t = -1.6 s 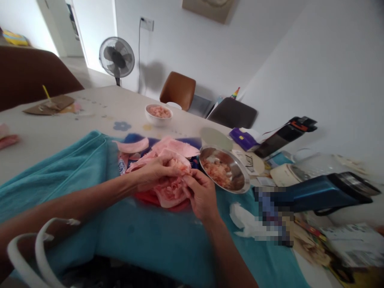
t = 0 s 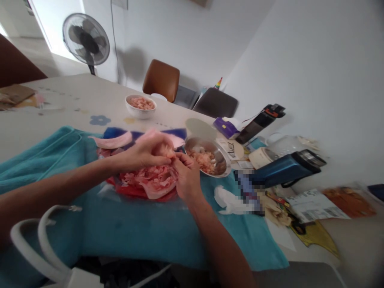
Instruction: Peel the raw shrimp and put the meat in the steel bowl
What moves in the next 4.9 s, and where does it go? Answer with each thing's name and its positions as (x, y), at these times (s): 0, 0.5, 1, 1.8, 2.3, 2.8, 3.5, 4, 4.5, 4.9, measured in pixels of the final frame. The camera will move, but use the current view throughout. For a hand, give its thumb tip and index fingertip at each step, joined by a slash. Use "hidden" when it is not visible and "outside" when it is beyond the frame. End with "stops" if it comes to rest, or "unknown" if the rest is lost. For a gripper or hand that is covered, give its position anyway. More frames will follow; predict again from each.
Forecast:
clump of pink shrimp meat: (168, 153) (169, 153) (164, 149) (155, 138) (158, 145) (165, 152) (165, 155) (160, 155) (169, 153) (169, 153)
left hand: (171, 160)/(171, 151) (171, 147)/(170, 154) (167, 143)/(169, 148) (161, 137)/(165, 140) (162, 144)/(159, 150) (169, 158)/(174, 148) (160, 158)/(175, 140) (163, 160)/(174, 143) (169, 154)/(172, 149) (170, 153)/(168, 152)
right hand: (168, 155)/(169, 161) (168, 154)/(170, 159) (164, 161)/(163, 167) (173, 158)/(167, 150) (173, 156)/(169, 159) (175, 155)/(172, 150) (161, 161)/(167, 151) (165, 161)/(165, 158) (169, 161)/(176, 151) (169, 157)/(173, 152)

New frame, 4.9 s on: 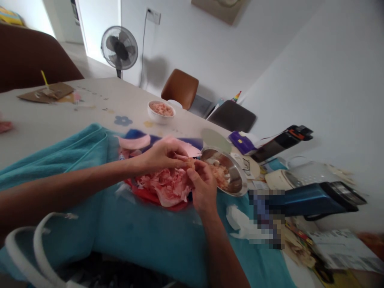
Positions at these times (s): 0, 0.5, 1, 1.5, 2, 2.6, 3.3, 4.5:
clump of pink shrimp meat: (188, 163) (187, 163) (188, 165) (216, 157) (224, 156) (219, 154) (217, 156) (224, 164)
left hand: (191, 164)/(188, 162) (189, 163)/(187, 164) (185, 164)/(192, 164) (224, 163)/(222, 159) (230, 158)/(228, 157) (228, 157)/(226, 158) (224, 159)/(227, 156) (222, 164)/(227, 163)
right hand: (188, 167)/(191, 162) (189, 168)/(190, 164) (196, 167)/(192, 170) (221, 161)/(221, 158) (233, 159)/(230, 158) (234, 160)/(232, 161) (233, 161)/(232, 160) (232, 159)/(225, 162)

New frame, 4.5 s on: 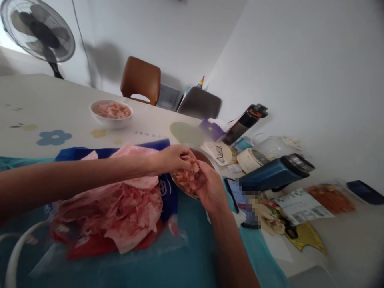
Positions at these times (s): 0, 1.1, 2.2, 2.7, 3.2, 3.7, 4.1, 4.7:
left hand: (188, 168)/(195, 164) (186, 163)/(191, 163) (197, 168)/(197, 167) (198, 169)/(197, 170) (197, 167)/(195, 167) (191, 163)/(191, 167) (200, 167)/(197, 170) (192, 168)/(191, 172)
right hand: (198, 161)/(193, 165) (195, 166)/(192, 164) (204, 160)/(198, 162) (207, 160)/(201, 160) (200, 164)/(198, 164) (204, 161)/(202, 162) (205, 163)/(198, 162) (199, 169)/(192, 160)

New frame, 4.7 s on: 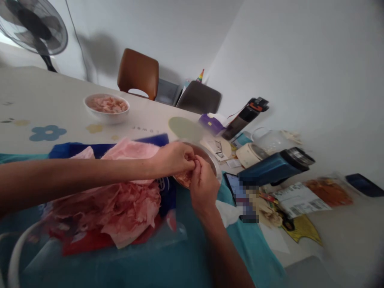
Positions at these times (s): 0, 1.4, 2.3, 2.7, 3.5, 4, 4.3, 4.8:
clump of pink shrimp meat: (190, 166) (185, 165) (183, 165) (183, 167) (178, 169) (173, 165) (169, 166) (168, 165)
left hand: (190, 163)/(189, 166) (189, 163)/(189, 162) (188, 163)/(187, 166) (188, 167)/(190, 167) (185, 162)/(181, 166) (182, 160)/(180, 161) (181, 163)/(182, 162) (181, 159)/(181, 160)
right hand: (198, 163)/(191, 154) (201, 154)/(195, 159) (188, 162)/(189, 160) (189, 165)/(189, 164) (187, 167)/(192, 170) (195, 163)/(195, 162) (200, 159)/(196, 163) (196, 160)/(195, 157)

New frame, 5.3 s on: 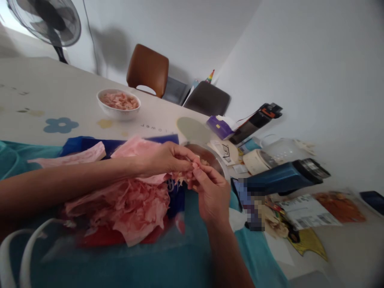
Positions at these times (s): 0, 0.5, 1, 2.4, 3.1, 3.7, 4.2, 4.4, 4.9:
clump of pink shrimp meat: (187, 172) (185, 172) (187, 170) (193, 167) (185, 162) (187, 166) (192, 164) (185, 161) (153, 180)
left hand: (194, 167)/(202, 168) (198, 167)/(197, 168) (198, 160)/(195, 164) (198, 167)/(201, 172) (195, 158)/(196, 161) (205, 164)/(204, 164) (202, 161)/(202, 166) (196, 156)/(194, 163) (168, 195)/(150, 197)
right hand: (193, 165)/(192, 166) (192, 170)/(194, 178) (202, 169)/(205, 180) (203, 169)/(201, 172) (204, 167)/(203, 173) (203, 166)/(202, 160) (204, 167)/(202, 165) (208, 164)/(203, 163) (203, 166)/(206, 175)

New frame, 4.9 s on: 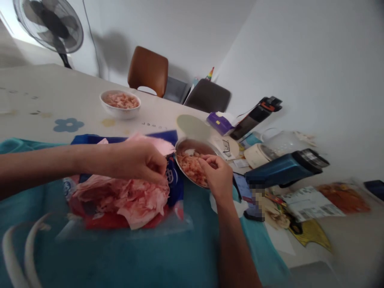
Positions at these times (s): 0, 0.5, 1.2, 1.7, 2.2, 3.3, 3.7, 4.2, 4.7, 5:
clump of pink shrimp meat: (152, 168) (146, 172) (189, 156) (193, 153) (193, 157) (187, 157) (188, 161) (185, 166) (185, 162) (186, 159)
left hand: (166, 181)/(150, 183) (152, 183)/(143, 188) (199, 156)/(205, 149) (200, 156)/(206, 147) (196, 159)/(204, 147) (189, 162)/(194, 155) (186, 163)/(193, 154) (184, 169)/(192, 165) (183, 164)/(187, 162) (182, 162)/(187, 156)
right hand: (200, 158)/(205, 166) (199, 158)/(197, 163) (209, 153)/(202, 151) (196, 161)/(197, 157) (202, 162)/(204, 162) (210, 157)/(207, 156) (202, 158)/(198, 157) (190, 169)/(193, 172) (193, 165)/(192, 163) (200, 159)/(201, 158)

